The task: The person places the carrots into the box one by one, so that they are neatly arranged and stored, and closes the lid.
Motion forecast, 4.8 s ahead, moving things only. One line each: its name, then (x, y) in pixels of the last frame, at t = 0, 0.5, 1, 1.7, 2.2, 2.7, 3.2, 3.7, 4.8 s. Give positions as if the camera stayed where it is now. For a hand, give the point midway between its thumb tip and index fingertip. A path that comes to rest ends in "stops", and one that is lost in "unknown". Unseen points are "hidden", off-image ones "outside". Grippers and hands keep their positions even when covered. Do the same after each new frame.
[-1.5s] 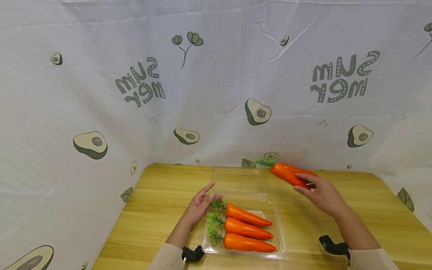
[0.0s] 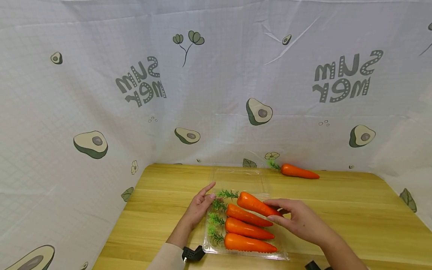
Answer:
orange carrot with green top: (255, 205) (246, 222) (244, 230) stops
right hand: (274, 214) (263, 230) (257, 238) (259, 239) (260, 238) (275, 213) (286, 191) (301, 178) (305, 174)

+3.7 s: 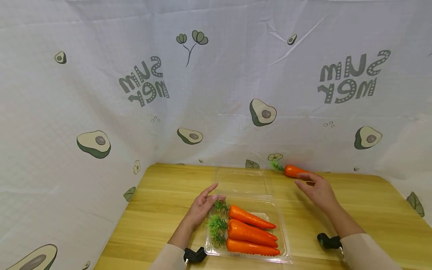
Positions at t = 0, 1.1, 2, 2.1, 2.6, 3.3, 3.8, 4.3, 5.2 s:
orange carrot with green top: (299, 173) (299, 175) (296, 175) (296, 174) (290, 176) (276, 182) (266, 191) (255, 206) (248, 217)
right hand: (305, 180) (308, 175) (307, 176) (306, 176) (300, 179) (288, 188) (279, 198) (266, 213) (256, 222)

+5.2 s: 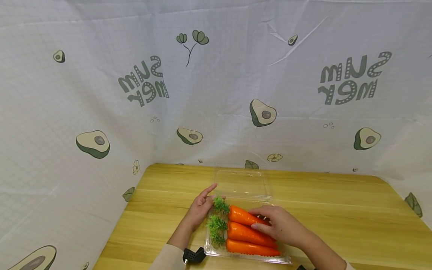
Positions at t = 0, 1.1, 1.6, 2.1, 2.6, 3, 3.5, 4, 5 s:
orange carrot with green top: (248, 234) (248, 234) (248, 234) (248, 234) (248, 234) (248, 234) (248, 230) (247, 223) (246, 219)
orange carrot with green top: (247, 218) (248, 221) (248, 221) (248, 221) (248, 221) (248, 221) (248, 216) (247, 211) (247, 207)
clear plastic box with hinged lid: (246, 221) (246, 221) (246, 221) (245, 221) (244, 221) (244, 218) (245, 212) (245, 207) (244, 207)
right hand: (256, 223) (286, 193) (282, 200) (282, 199) (282, 201) (283, 201) (282, 195) (280, 190) (280, 189)

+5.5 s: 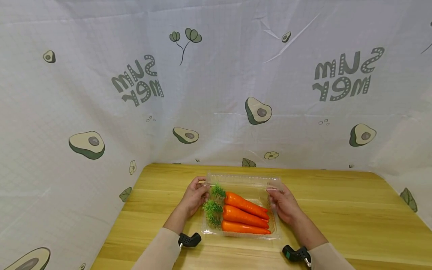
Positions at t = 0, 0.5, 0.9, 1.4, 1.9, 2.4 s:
left hand: (217, 184) (215, 182) (216, 184) (211, 196) (208, 210) (212, 221)
right hand: (277, 187) (277, 187) (282, 186) (288, 200) (291, 215) (284, 231)

